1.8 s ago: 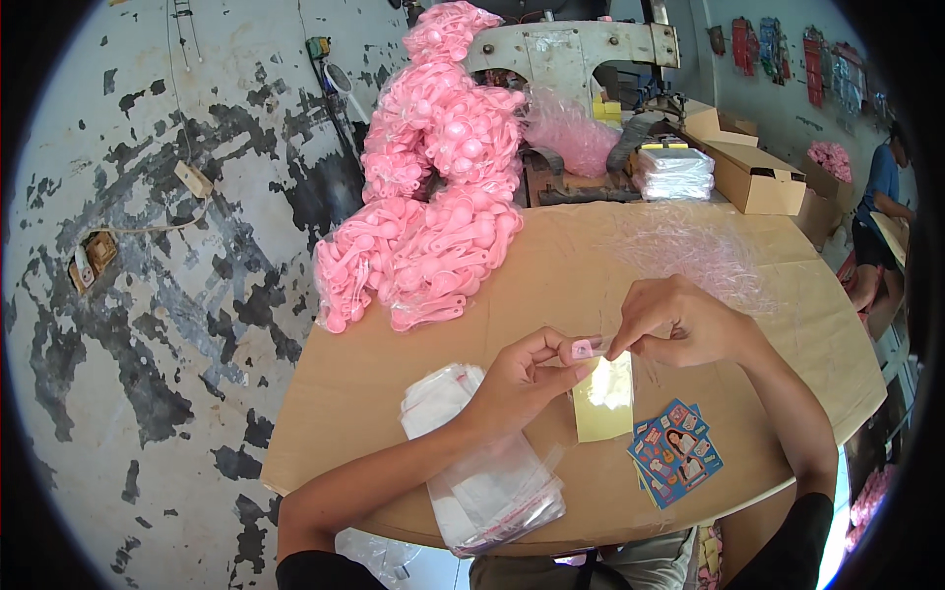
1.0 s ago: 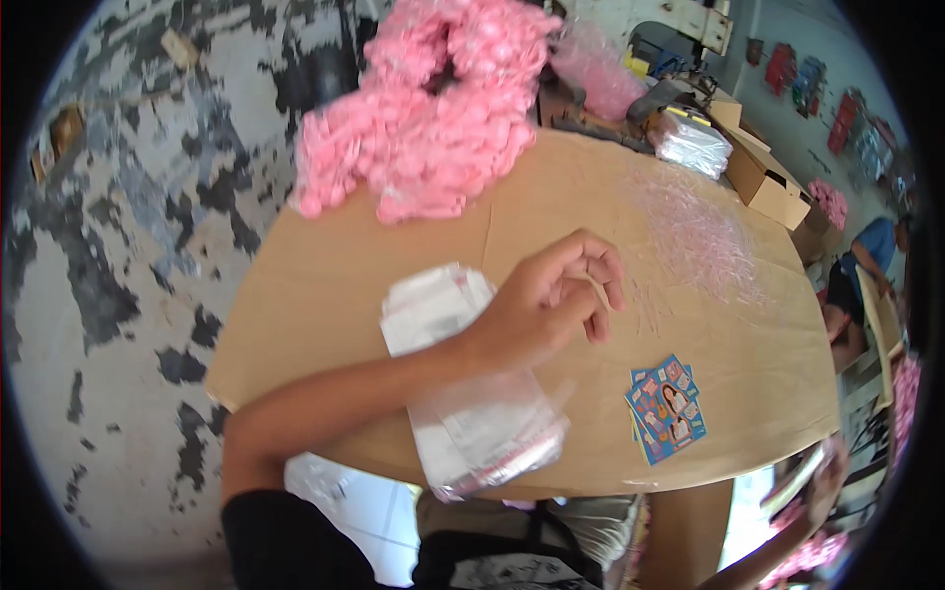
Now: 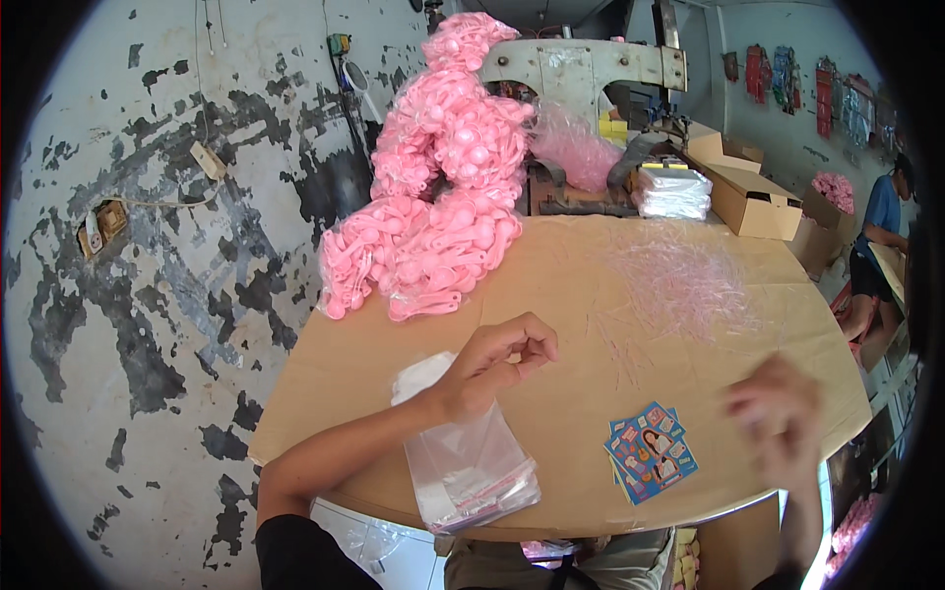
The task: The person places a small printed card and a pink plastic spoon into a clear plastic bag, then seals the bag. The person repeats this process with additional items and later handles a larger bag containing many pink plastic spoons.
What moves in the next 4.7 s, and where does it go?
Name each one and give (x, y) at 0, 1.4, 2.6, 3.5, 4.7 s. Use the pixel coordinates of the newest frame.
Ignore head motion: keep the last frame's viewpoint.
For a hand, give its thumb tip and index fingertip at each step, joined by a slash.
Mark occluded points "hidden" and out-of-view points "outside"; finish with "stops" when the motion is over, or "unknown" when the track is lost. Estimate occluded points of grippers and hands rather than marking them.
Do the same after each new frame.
large clear bag of pink spoons: (447, 254) (478, 249) (213, 406) (396, 409) (369, 351)
left hand: (517, 375)/(541, 363) (455, 251)/(434, 218) (204, 293)/(217, 318) (384, 296)/(384, 266) (385, 274)/(373, 257)
right hand: (739, 428)/(731, 405) (508, 455)/(502, 426) unknown

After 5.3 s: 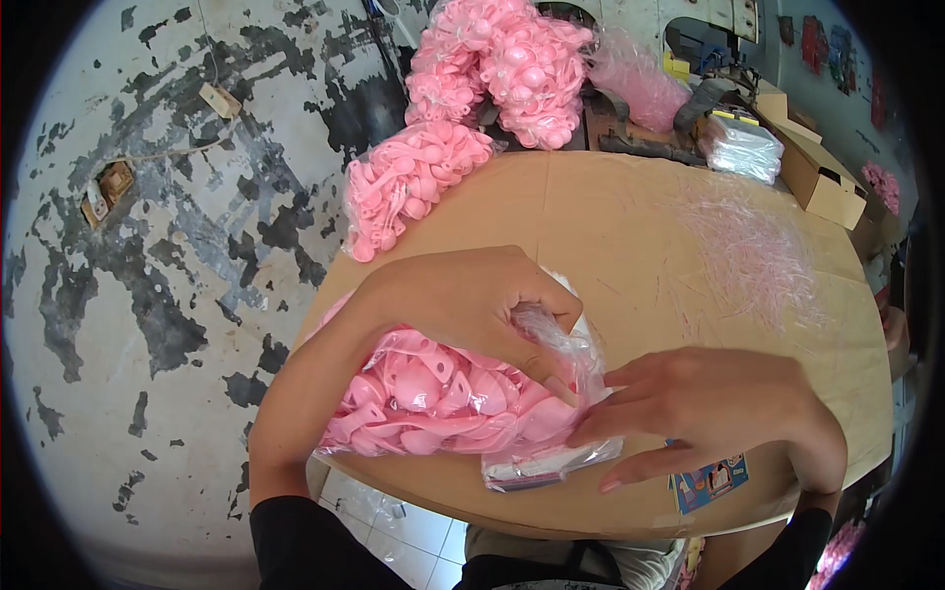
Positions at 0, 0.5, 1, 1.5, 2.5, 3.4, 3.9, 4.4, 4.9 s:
large clear bag of pink spoons: (443, 391) (465, 392) (514, 379) (513, 374) (515, 377) (510, 376) (510, 375) (508, 384) (505, 386)
left hand: (554, 390)/(525, 343) (529, 378)/(545, 320) (536, 354)/(576, 322) (533, 325)/(566, 288) (524, 345)/(548, 322) (513, 337)/(540, 310) (526, 343)/(552, 331) (532, 350)/(543, 338) (535, 362)/(536, 349)
right hand: (612, 480)/(579, 437) (582, 374)/(580, 324) (586, 350)/(599, 327) (589, 329)/(591, 308) (593, 348)/(598, 318) (581, 358)/(588, 321) (580, 353)/(581, 327) (584, 358)/(590, 338) (578, 348)/(583, 331)

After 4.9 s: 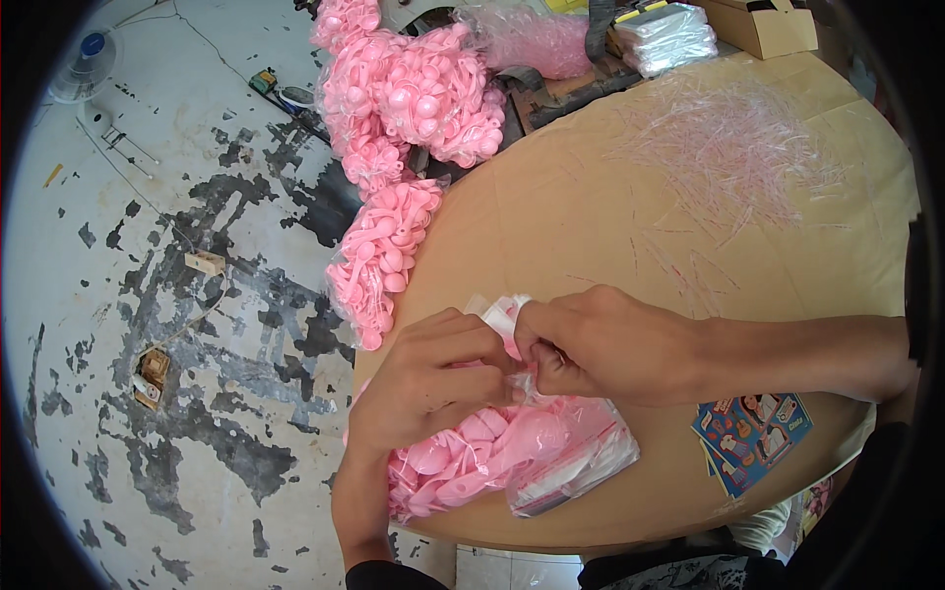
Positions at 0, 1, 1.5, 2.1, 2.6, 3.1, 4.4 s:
left hand: (508, 403)/(498, 394) (520, 400)/(516, 360) (509, 397)/(495, 368) (512, 399)/(505, 364) (515, 406)/(506, 371) stops
right hand: (545, 374)/(543, 355) (550, 361)/(539, 352) (553, 391)/(523, 363) (544, 376)/(550, 359) (547, 379)/(535, 362) stops

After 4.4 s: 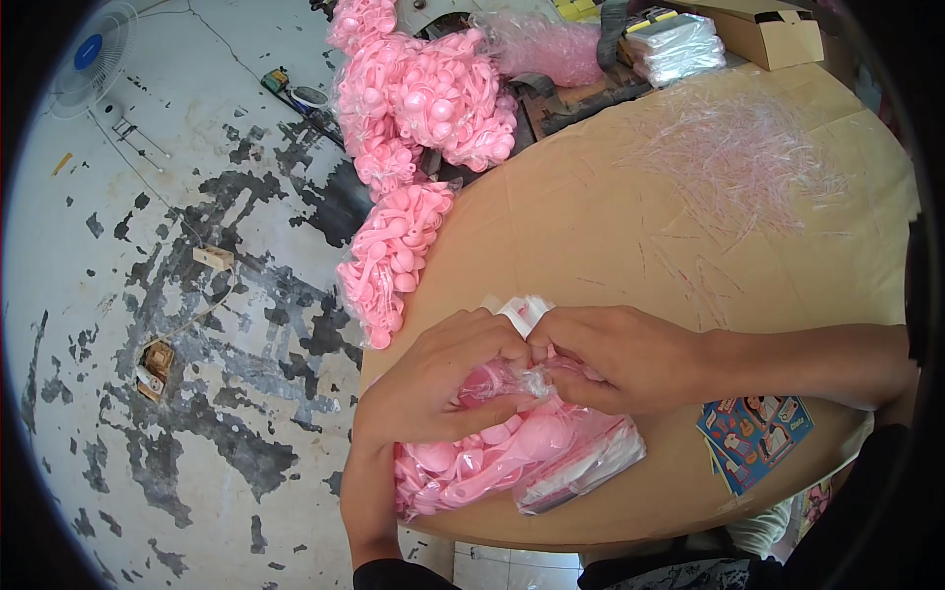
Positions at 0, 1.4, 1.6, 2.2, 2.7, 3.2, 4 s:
left hand: (520, 406)/(522, 370) (529, 403)/(520, 366) (527, 404)/(517, 367) (506, 385)/(512, 370) (503, 401)/(514, 377) (507, 408)/(497, 393) (507, 392)/(512, 371)
right hand: (553, 379)/(546, 362) (550, 371)/(555, 368) (553, 371)/(555, 365) (552, 374)/(548, 362) (552, 381)/(548, 366) (554, 396)/(538, 355) (553, 410)/(544, 368)

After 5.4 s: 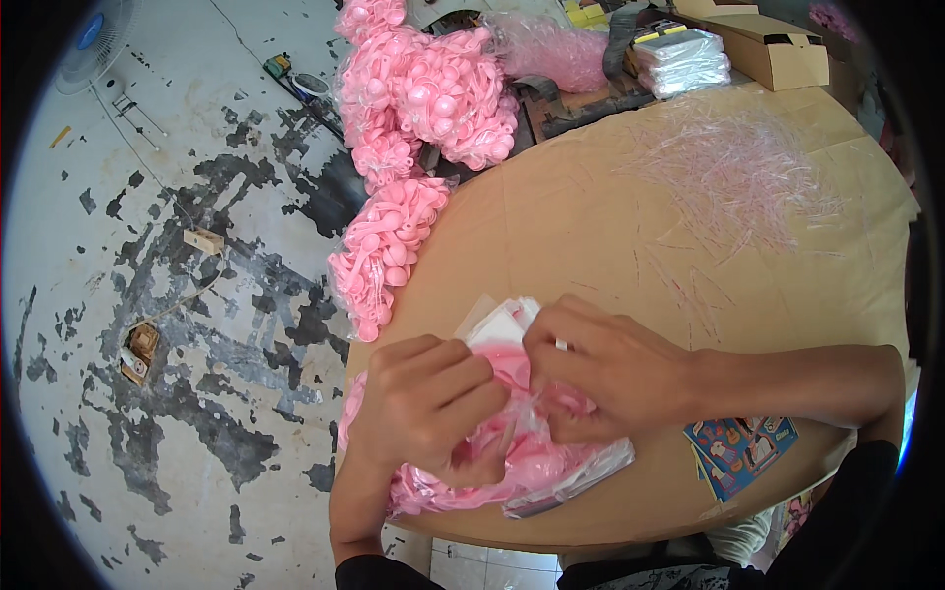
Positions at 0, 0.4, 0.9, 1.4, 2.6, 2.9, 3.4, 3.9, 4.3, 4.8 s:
large clear bag of pink spoons: (472, 428) (479, 417) (474, 407) (477, 402) (467, 435) stops
left hand: (488, 408)/(490, 394) (477, 440)/(470, 424) (489, 455)/(471, 439) (478, 450)/(460, 437) (497, 359)/(500, 354) (516, 391)/(503, 361) (505, 416)/(517, 384) (512, 408)/(523, 386) (516, 409)/(528, 393) (515, 407)/(531, 389)
right hand: (549, 411)/(550, 379) (546, 424)/(537, 400) (549, 449)/(548, 410) (548, 454)/(522, 396) (547, 407)/(544, 385) (554, 386)/(544, 372) (572, 382)/(546, 359) (578, 387)/(563, 373) (569, 397)/(575, 380) (582, 397)/(570, 375)

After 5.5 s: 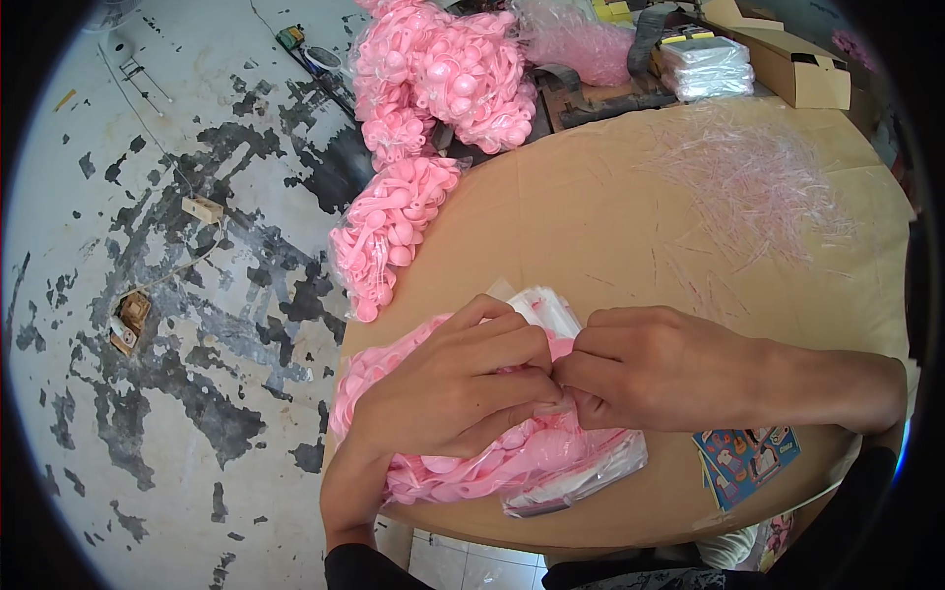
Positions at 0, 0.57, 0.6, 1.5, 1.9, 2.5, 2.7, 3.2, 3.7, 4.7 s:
left hand: (546, 416)/(550, 397) (544, 424)/(553, 404) (542, 423)/(553, 404) (537, 412)/(548, 399) (529, 423)/(554, 412) (522, 415)/(544, 400) (524, 414)/(545, 397) (530, 417)/(549, 411) (522, 427)/(549, 419) (527, 426)/(557, 417)
right hand: (589, 411)/(592, 380) (576, 408)/(588, 386) (576, 408)/(589, 386) (580, 408)/(587, 379) (579, 409)/(591, 388) (587, 402)/(577, 379) (584, 409)/(581, 376) (572, 413)/(578, 390) (586, 414)/(577, 397) (585, 421)/(584, 393)

